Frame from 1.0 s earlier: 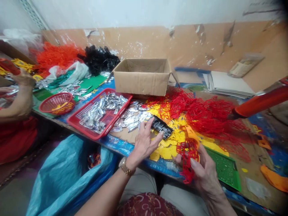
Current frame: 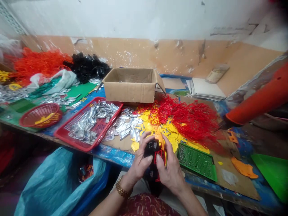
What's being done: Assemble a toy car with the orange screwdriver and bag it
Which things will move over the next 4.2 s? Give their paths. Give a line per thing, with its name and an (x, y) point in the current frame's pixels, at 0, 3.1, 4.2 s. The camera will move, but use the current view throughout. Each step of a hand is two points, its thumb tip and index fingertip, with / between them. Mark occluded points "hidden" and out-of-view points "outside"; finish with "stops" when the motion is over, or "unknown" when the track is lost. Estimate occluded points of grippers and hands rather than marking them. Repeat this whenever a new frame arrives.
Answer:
orange and red toy car body: (161, 155) (165, 184) (134, 167)
black toy car chassis: (151, 158) (160, 184) (130, 172)
left hand: (154, 156)/(154, 138) (165, 175)/(165, 155) (130, 165)/(132, 155)
right hand: (156, 156)/(162, 136) (166, 173)/(159, 149) (139, 139)/(140, 137)

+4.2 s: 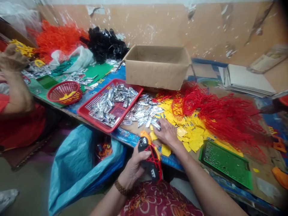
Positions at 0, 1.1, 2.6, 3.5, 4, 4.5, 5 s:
orange and red toy car body: (154, 155) (162, 160) (162, 153) (162, 144) (167, 145) (169, 146) (170, 150)
black toy car chassis: (149, 158) (154, 167) (157, 159) (157, 151) (163, 154) (165, 155) (163, 153)
silver plastic car part: hidden (164, 133) (179, 141) (168, 155) (169, 156) stops
left hand: (151, 152)/(151, 142) (161, 173)/(163, 139) (161, 153)/(161, 138) (166, 153)/(156, 135) (166, 149)/(157, 135) (169, 149)/(162, 138) (169, 147)/(164, 144)
right hand: (156, 127)/(157, 125) (166, 140)/(161, 126) (181, 150)/(182, 142) (171, 162)/(170, 158) (171, 163)/(172, 162) (171, 164)/(172, 165) (174, 169)/(175, 167)

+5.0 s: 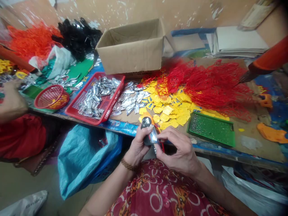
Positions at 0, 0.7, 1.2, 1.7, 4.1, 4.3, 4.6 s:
orange electric screwdriver: (271, 59) (271, 59) (271, 59) (271, 59) outside hidden hidden
orange and red toy car body: (155, 129) (164, 140) (166, 147) (169, 142) (162, 137) (167, 146) (169, 146)
black toy car chassis: (148, 133) (155, 145) (157, 147) (161, 147) (153, 135) (158, 148) (159, 147)
silver plastic car part: (153, 136) (157, 142) (160, 143) (163, 144) (157, 140) (162, 149) (163, 148)
left hand: (152, 127)/(150, 126) (159, 134)/(161, 129) unknown
right hand: (158, 144)/(157, 142) (158, 146)/(161, 123) (158, 146)/(159, 121) (163, 146)/(167, 119) (271, 58)/outside outside outside

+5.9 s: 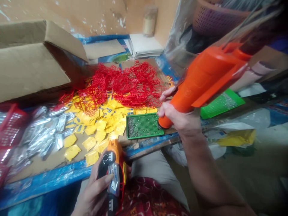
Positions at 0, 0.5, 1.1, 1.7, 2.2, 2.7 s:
orange electric screwdriver: (202, 80) (221, 69) hidden hidden hidden hidden
orange and red toy car body: (122, 172) (124, 168) (132, 161) stops
black toy car chassis: (109, 181) (112, 178) (124, 168) (126, 166) (125, 167) (124, 168)
silver plastic car part: (114, 179) (117, 174) (127, 161) (130, 160) (130, 161) (129, 162)
left hand: (114, 172)/(106, 151) (117, 166)/(110, 146) (126, 159)/(119, 139) (128, 157)/(118, 138) unknown
right hand: (160, 105)/(165, 98) (163, 102)/(171, 94) unknown

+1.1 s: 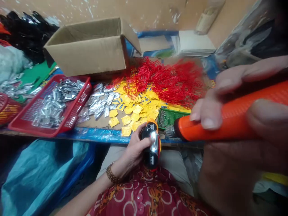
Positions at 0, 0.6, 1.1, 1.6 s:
orange electric screwdriver: hidden (231, 118) (230, 123) (243, 125)

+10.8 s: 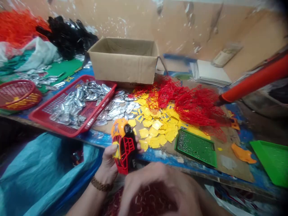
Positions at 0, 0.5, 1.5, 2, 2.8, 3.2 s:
orange and red toy car body: (122, 146) (125, 143) (121, 141) (122, 140) (123, 139) (119, 137)
black toy car chassis: (131, 148) (133, 144) (128, 140) (130, 139) (131, 139) (127, 135)
silver plastic car part: hidden hidden hidden (100, 106) (94, 96) (122, 110)
left hand: (118, 146)/(133, 128) (123, 142)/(136, 133) (116, 140)/(134, 135) (119, 137)/(134, 131) (120, 138)/(134, 133) (113, 137)/(132, 127)
right hand: outside (154, 146)/(151, 143) (125, 112)/(124, 110) (104, 105)/(99, 106) (89, 93)/(99, 100) (123, 108)/(127, 111)

